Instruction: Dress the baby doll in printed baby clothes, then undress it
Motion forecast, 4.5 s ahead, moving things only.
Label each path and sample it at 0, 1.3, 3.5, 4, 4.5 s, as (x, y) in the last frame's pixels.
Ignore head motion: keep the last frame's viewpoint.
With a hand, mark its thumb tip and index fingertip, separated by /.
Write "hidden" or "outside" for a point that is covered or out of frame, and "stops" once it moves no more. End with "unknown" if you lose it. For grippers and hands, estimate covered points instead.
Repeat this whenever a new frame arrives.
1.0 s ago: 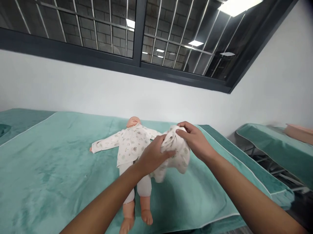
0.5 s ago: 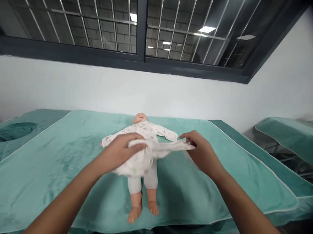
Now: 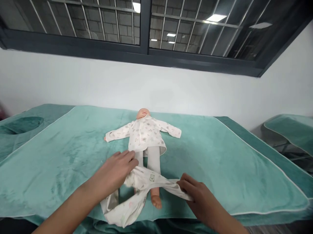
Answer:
white printed baby pants: (139, 189) (155, 197) (156, 218) (157, 212) (147, 195)
left hand: (129, 165)/(136, 168) (101, 148)/(117, 136) (151, 213)/(156, 200) (152, 207)/(157, 199) (145, 162)/(148, 160)
right hand: (187, 195)/(177, 195) (229, 191)/(225, 181) (166, 224)/(152, 205) (163, 199)/(160, 193) (160, 172)/(159, 162)

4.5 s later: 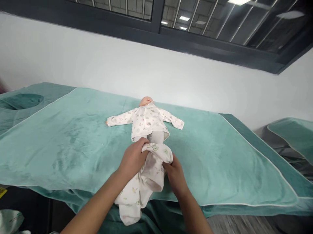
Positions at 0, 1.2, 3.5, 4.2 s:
white printed baby pants: (147, 179) (147, 165) (139, 187) (138, 163)
left hand: (147, 149)/(150, 147) (151, 139)/(151, 143) (128, 178)/(130, 172) (124, 132)/(128, 140)
right hand: (161, 160)/(160, 151) (162, 138)/(158, 133) (142, 170)/(142, 168) (143, 145)/(143, 143)

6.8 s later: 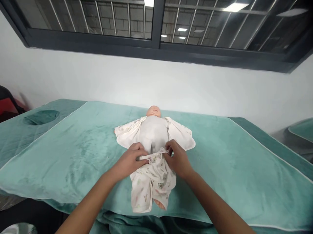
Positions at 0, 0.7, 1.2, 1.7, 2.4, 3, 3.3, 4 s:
white printed baby pants: (153, 177) (152, 160) (152, 163) (153, 163) (157, 161) (157, 159) (157, 157) (156, 155)
left hand: (147, 160)/(147, 159) (143, 126)/(142, 127) (143, 132)/(142, 135) (144, 132)/(143, 131) (151, 136)/(151, 136) (150, 129)/(150, 124) (154, 126)/(153, 123) (141, 129)/(144, 128)
right hand: (166, 153)/(165, 150) (166, 130)/(163, 128) (165, 137)/(163, 135) (165, 135)/(164, 134) (165, 140)/(162, 135) (166, 128)/(164, 128) (164, 122)/(161, 124) (166, 124)/(167, 128)

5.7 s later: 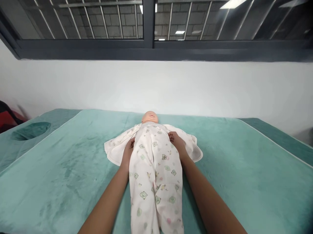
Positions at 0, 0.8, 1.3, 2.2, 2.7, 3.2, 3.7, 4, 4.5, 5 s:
white printed baby pants: (156, 172) (153, 174) (154, 185) (153, 189) stops
white printed baby shirt: (154, 140) (154, 140) (154, 140) (154, 142) (153, 143) (153, 147) (153, 147) (155, 149) (151, 148) (154, 151)
right hand: (166, 140)/(168, 136) outside outside (174, 173)/(166, 176) (173, 171)/(167, 173) (184, 174)/(179, 174) (173, 135)/(177, 134) (177, 146)/(186, 148) (158, 164)/(160, 166) (152, 131)/(157, 134)

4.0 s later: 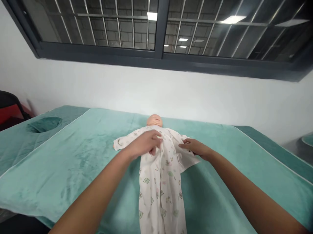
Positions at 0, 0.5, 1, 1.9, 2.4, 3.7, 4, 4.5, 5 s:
white printed baby shirt: (158, 148) (156, 147) (157, 150) (156, 153) (156, 154) (156, 154) (156, 154) (157, 152) (157, 151)
left hand: (160, 138)/(160, 141) (154, 148)/(153, 152) (155, 126)/(154, 129) (156, 124)/(155, 127) (155, 127)/(154, 126) (155, 126)/(156, 123) (154, 126)/(155, 125) (155, 134)/(155, 134) (156, 130)/(157, 132)
right hand: (180, 146)/(187, 148) (166, 158)/(167, 160) (158, 132)/(162, 134) (156, 129)/(155, 127) (154, 130)/(154, 126) (156, 130)/(156, 127) (156, 129)/(157, 130) (156, 134)/(159, 138) (158, 130)/(159, 133)

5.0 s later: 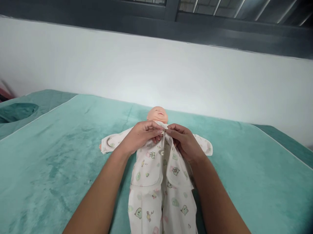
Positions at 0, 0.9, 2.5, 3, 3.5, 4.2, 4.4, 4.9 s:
white printed baby shirt: (160, 156) (162, 156) (156, 152) (161, 159) (169, 161) (167, 160) stops
left hand: (164, 131)/(164, 133) (164, 130)/(163, 131) (157, 160)/(160, 160) (162, 166)/(164, 168) (175, 166)/(172, 166) (169, 170)/(169, 170) (166, 169)/(169, 171) (165, 169)/(165, 165)
right hand: (166, 130)/(167, 134) (163, 137)/(165, 133) unknown

